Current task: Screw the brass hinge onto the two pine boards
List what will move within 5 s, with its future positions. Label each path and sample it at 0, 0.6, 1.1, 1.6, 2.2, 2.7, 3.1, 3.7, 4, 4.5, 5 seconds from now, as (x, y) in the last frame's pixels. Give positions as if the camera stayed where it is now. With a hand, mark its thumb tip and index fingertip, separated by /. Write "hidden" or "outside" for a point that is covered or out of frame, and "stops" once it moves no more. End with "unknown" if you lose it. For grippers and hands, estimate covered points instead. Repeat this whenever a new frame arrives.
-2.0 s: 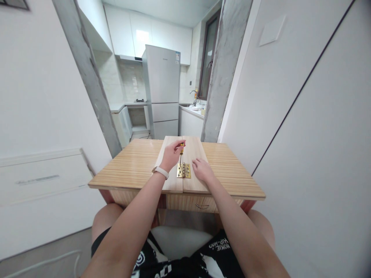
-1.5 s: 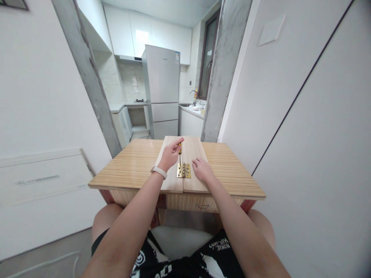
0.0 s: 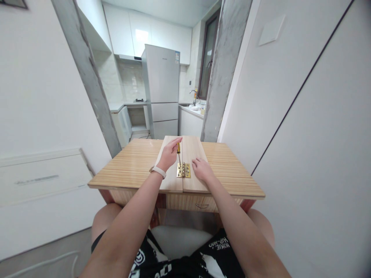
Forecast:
left hand: (179, 145)/(184, 139) (181, 145)/(183, 139) (181, 146)/(183, 138) (181, 146)/(184, 139) (183, 147)/(186, 140) (183, 147)/(185, 141) (182, 148)/(185, 140) (182, 148)/(184, 140) (183, 148)/(185, 140) (184, 149)/(184, 143) (184, 149)/(181, 147)
right hand: (193, 163)/(192, 161) (193, 163)/(192, 162) (193, 163)/(192, 161) (193, 163)/(192, 161) (193, 163)/(192, 161) (193, 163)/(192, 161) (193, 163)/(192, 161) (193, 163)/(192, 161) (193, 163)/(192, 162) (193, 163)/(192, 162) (180, 156)/(181, 149)

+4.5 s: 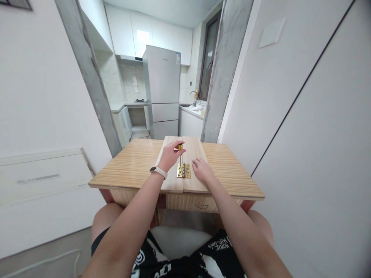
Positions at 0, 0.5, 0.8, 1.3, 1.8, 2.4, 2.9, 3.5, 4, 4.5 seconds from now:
yellow and black screwdriver: (180, 152) (180, 152) (181, 151) (181, 150) (181, 150) (182, 151) (180, 151) (197, 152) (200, 156) (199, 156)
left hand: (184, 150)/(185, 143) (185, 150)/(182, 147) (183, 150)/(181, 147) (179, 165)/(182, 164) (180, 164)/(182, 165) (181, 165)/(182, 165) (181, 164)/(180, 165) (178, 159)/(177, 163) (171, 163)/(172, 163) (172, 166)/(172, 164)
right hand: (193, 164)/(192, 162) (180, 157)/(182, 150) (182, 152)/(181, 150) (180, 150)/(179, 144) (177, 149)/(179, 146) (179, 149)/(179, 146) (182, 151)/(177, 148) (198, 153)/(197, 149) (202, 155)/(204, 151) (199, 155)/(201, 152)

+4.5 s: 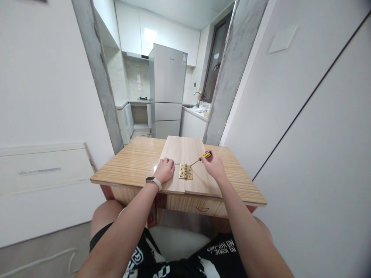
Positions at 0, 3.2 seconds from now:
yellow and black screwdriver: (202, 158) (193, 152)
right hand: (203, 157)/(205, 154) (194, 140)/(195, 145)

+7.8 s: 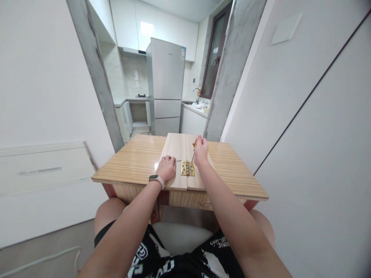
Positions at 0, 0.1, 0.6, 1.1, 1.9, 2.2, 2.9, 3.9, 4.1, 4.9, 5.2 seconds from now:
right hand: (200, 134)/(196, 141) (203, 134)/(196, 142) (193, 138)/(197, 143) (195, 147)/(195, 146) (192, 150)/(193, 147) (190, 147)/(195, 146) (193, 149)/(195, 147) (190, 146)/(197, 145) (193, 149)/(195, 145) stops

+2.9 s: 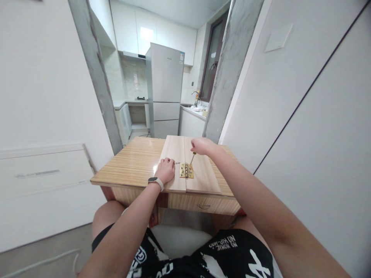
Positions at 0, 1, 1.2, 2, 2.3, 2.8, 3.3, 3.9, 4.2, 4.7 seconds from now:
yellow and black screwdriver: (194, 153) (195, 153) (194, 152) (195, 153) (194, 153) (195, 153) (195, 153) (196, 153) (196, 152) (199, 144)
right hand: (192, 152)/(194, 149) (189, 148)/(196, 147) (192, 151)/(194, 148) (191, 152)/(195, 148) (194, 152)/(192, 147) (192, 149)/(196, 148) (192, 148)/(196, 148) (193, 150)/(197, 150) (199, 152)/(196, 150) (202, 145)/(204, 143)

